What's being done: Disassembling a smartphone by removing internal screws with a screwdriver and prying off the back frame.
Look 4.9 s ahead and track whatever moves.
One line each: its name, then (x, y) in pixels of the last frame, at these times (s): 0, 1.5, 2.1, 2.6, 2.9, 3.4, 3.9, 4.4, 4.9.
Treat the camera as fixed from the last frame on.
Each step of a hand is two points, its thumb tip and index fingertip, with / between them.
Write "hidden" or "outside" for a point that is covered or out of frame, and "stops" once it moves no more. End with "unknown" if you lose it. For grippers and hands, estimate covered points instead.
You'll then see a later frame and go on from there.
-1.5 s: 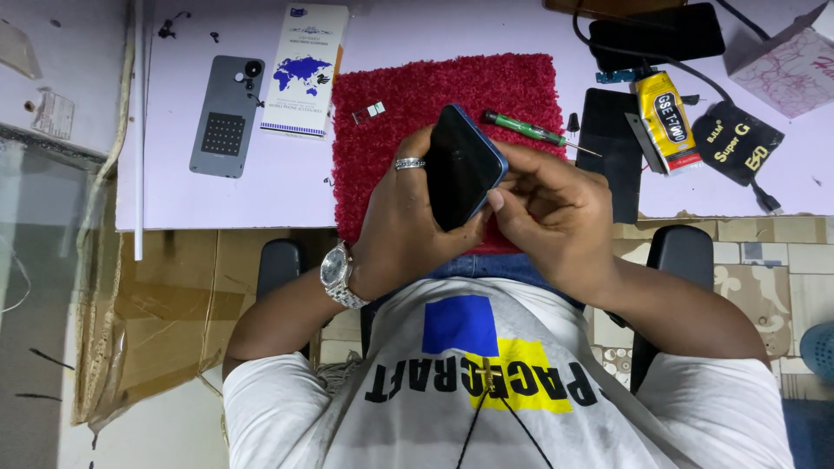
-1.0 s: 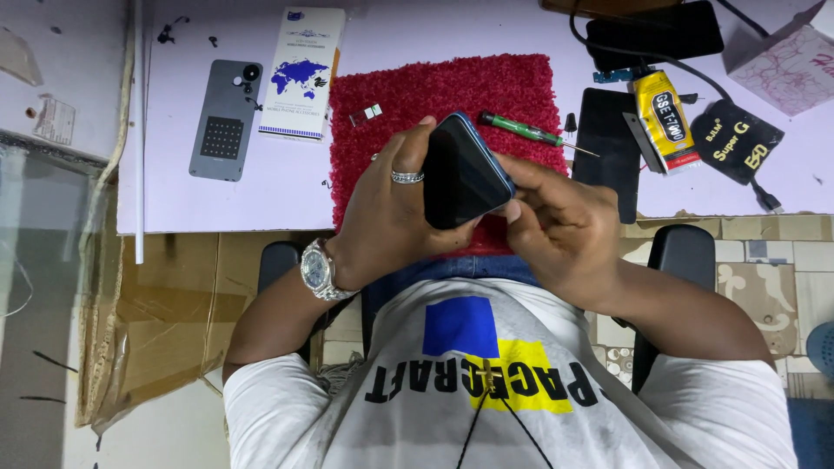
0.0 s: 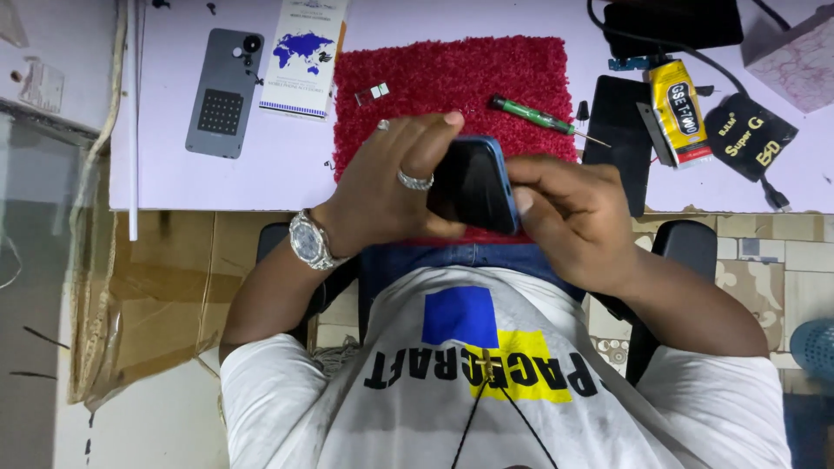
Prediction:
blue smartphone with no back cover: (460, 180) (453, 171) (444, 167) (441, 173) (438, 167) (437, 166) (441, 165) (452, 170) (467, 170)
left hand: (475, 234)/(461, 128) (470, 217)/(451, 110) (466, 206)/(448, 111) (457, 214)/(446, 124) (454, 207)/(443, 119) (453, 211)/(442, 116) (458, 205)/(442, 118) (473, 206)/(455, 122) (494, 192)/(465, 116)
right hand: (519, 194)/(489, 177) (502, 219)/(475, 187) (496, 211)/(472, 182) (498, 202)/(477, 185) (491, 218)/(466, 175) (493, 209)/(467, 167) (494, 203)/(471, 167) (500, 191)/(474, 152) (491, 207)/(482, 165)

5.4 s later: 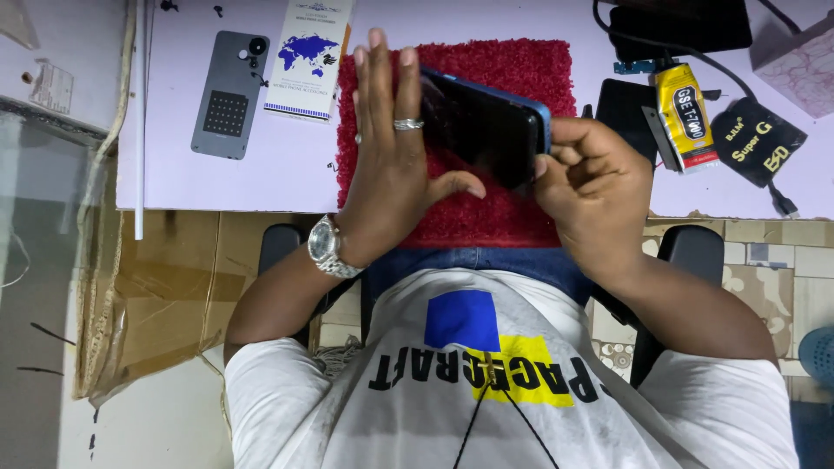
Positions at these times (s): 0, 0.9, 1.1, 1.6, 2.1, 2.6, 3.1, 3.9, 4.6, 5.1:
blue smartphone with no back cover: (477, 128) (438, 127) (438, 132) (439, 136) (441, 135) (441, 134) (469, 156) (466, 167) (471, 176) (460, 171)
left hand: (497, 188)/(406, 60) (349, 127)/(486, 125) (348, 135)/(486, 136) (353, 136)/(488, 140) (352, 137)/(491, 139) (349, 134)/(488, 146) (399, 143)/(500, 162) (410, 165)/(493, 204) (406, 166)/(496, 202) (397, 167)/(496, 185)
right hand: (531, 158)/(531, 136) (450, 230)/(433, 227) (453, 241)/(433, 233) (457, 247)/(432, 238) (457, 243)/(435, 241) (449, 242)/(435, 239) (490, 106)/(502, 52) (447, 149)/(461, 68) (459, 165)/(472, 88) (509, 104)/(517, 46)

